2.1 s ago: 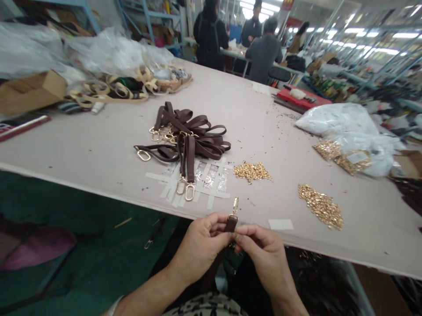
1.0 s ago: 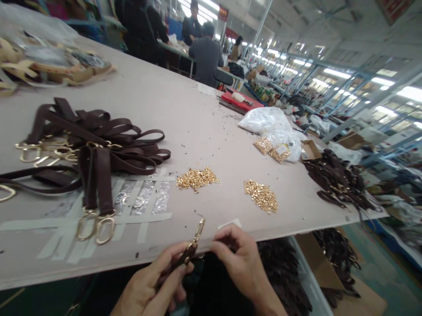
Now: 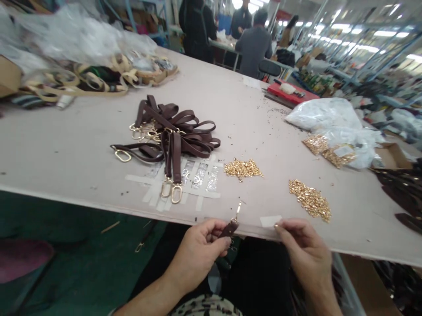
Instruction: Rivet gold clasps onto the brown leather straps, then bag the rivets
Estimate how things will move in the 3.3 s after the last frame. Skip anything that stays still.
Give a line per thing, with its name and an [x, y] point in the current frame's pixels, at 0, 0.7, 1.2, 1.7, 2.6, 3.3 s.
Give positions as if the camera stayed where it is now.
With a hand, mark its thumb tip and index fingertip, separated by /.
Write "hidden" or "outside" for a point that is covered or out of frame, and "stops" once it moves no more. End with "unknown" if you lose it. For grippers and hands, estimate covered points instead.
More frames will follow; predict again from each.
brown leather strap with gold clasp: [168, 160] [168, 160] [168, 160] [167, 157] [94, 125] [216, 224]
small gold rivet cap: [276, 226] [235, 240] hidden hidden hidden hidden
left hand: [232, 240]/[234, 233] [228, 244]/[239, 241] [212, 218]/[224, 216] [156, 173]/[170, 172] [98, 110]/[101, 104] [224, 232]/[227, 219]
right hand: [282, 229]/[286, 227] [240, 244]/[241, 246] unknown

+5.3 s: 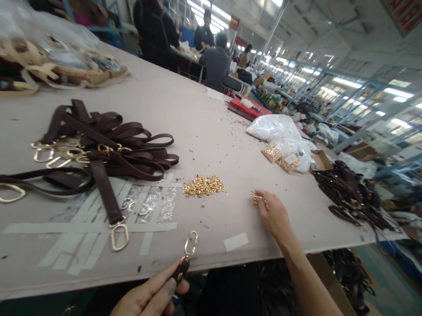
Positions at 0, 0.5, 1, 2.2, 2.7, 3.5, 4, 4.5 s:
brown leather strap with gold clasp: hidden hidden [161, 285] [161, 286] [208, 285] hidden hidden hidden
brown leather strap with gold clasp: [43, 180] [43, 180] [43, 180] [43, 180] [43, 180] [31, 183] outside outside
right hand: [259, 199]/[254, 192] [250, 209]/[241, 208] [247, 192]/[241, 191] [176, 285]/[175, 290] [206, 289]/[212, 267] [211, 216]/[208, 211] stops

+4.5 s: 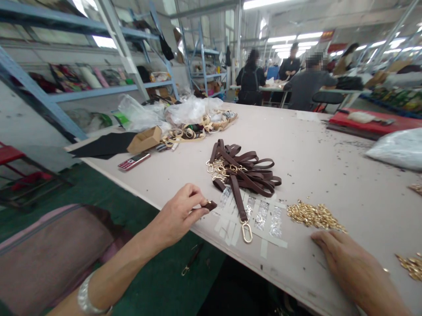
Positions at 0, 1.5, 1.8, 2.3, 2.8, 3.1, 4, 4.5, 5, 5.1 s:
brown leather strap with gold clasp: [208, 206] [290, 280] [295, 284] [302, 282] [293, 271] [290, 270] [297, 289] [323, 310] hidden hidden
brown leather strap with gold clasp: [238, 198] [238, 198] [238, 198] [238, 198] [238, 198] [238, 198] [238, 198] [238, 198] [242, 206] [242, 207]
small gold rivet cap: [386, 270] [386, 270] [386, 270] [386, 270] [383, 265] [309, 290] hidden hidden hidden hidden
left hand: [206, 208]/[206, 211] [297, 291]/[308, 277] [296, 296]/[311, 281] [301, 288]/[302, 268] [312, 289]/[310, 274] [301, 286]/[300, 277] [298, 295]/[314, 301] [313, 308]/[331, 311] [234, 204]/[244, 207] [235, 203]/[243, 206]
right hand: [323, 244]/[313, 240] [299, 287]/[297, 288] [302, 291]/[303, 294] [350, 282]/[348, 275] [389, 272]/[380, 266] [320, 301]/[319, 301] [315, 302]/[324, 308] outside/[357, 309] outside outside

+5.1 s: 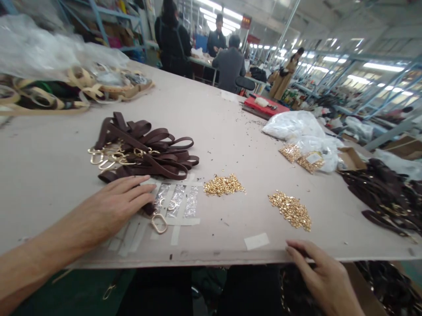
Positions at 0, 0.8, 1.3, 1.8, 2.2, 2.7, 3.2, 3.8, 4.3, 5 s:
brown leather strap with gold clasp: [146, 205] [172, 234] [192, 255] [204, 268] [203, 257] [199, 256] [195, 255] [196, 256] [197, 256] [217, 266]
left hand: [135, 202]/[153, 202] [180, 242]/[187, 226] [201, 261]/[213, 239] [204, 277]/[213, 251] [203, 259]/[208, 245] unknown
right hand: [291, 251]/[288, 245] [227, 217]/[227, 214] [204, 255]/[205, 252] [204, 269]/[217, 265] [269, 203]/[266, 199] [269, 192]/[263, 191] [260, 213]/[253, 213] [256, 218]/[253, 217] [213, 261]/[209, 269] [229, 263]/[236, 249]

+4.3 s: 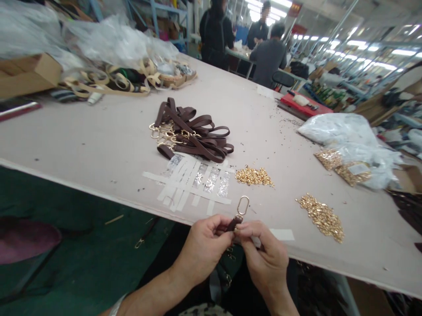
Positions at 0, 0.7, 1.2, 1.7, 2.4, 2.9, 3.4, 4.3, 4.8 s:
brown leather strap with gold clasp: [233, 225] [248, 238] hidden hidden hidden hidden hidden hidden hidden
brown leather strap with gold clasp: [165, 152] [165, 152] [165, 148] [145, 148] [112, 148] [205, 234] [227, 238] [243, 231] [242, 226]
left hand: [239, 234]/[243, 227] [245, 244]/[252, 241] [167, 157]/[178, 155] unknown
right hand: [243, 234]/[241, 238] [256, 240]/[262, 232] unknown

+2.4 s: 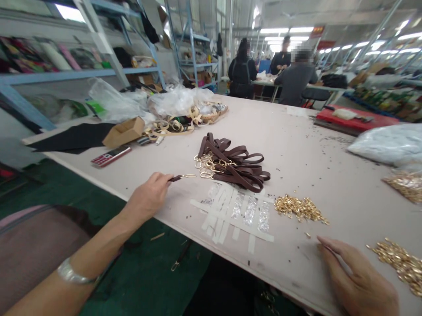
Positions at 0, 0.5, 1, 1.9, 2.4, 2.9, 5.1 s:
brown leather strap with gold clasp: [173, 179] [254, 277] [280, 288] [298, 282] [297, 275] [290, 268] hidden
left hand: [173, 186]/[178, 182] [262, 262]/[268, 261] [287, 283]/[297, 277] [301, 289]/[301, 274] [308, 289]/[304, 279] [297, 281]/[297, 273] outside
right hand: [325, 256]/[320, 243] [308, 280]/[303, 275] [296, 290]/[292, 288] [360, 271]/[358, 268] [377, 250]/[368, 244] [340, 273]/[342, 271] outside

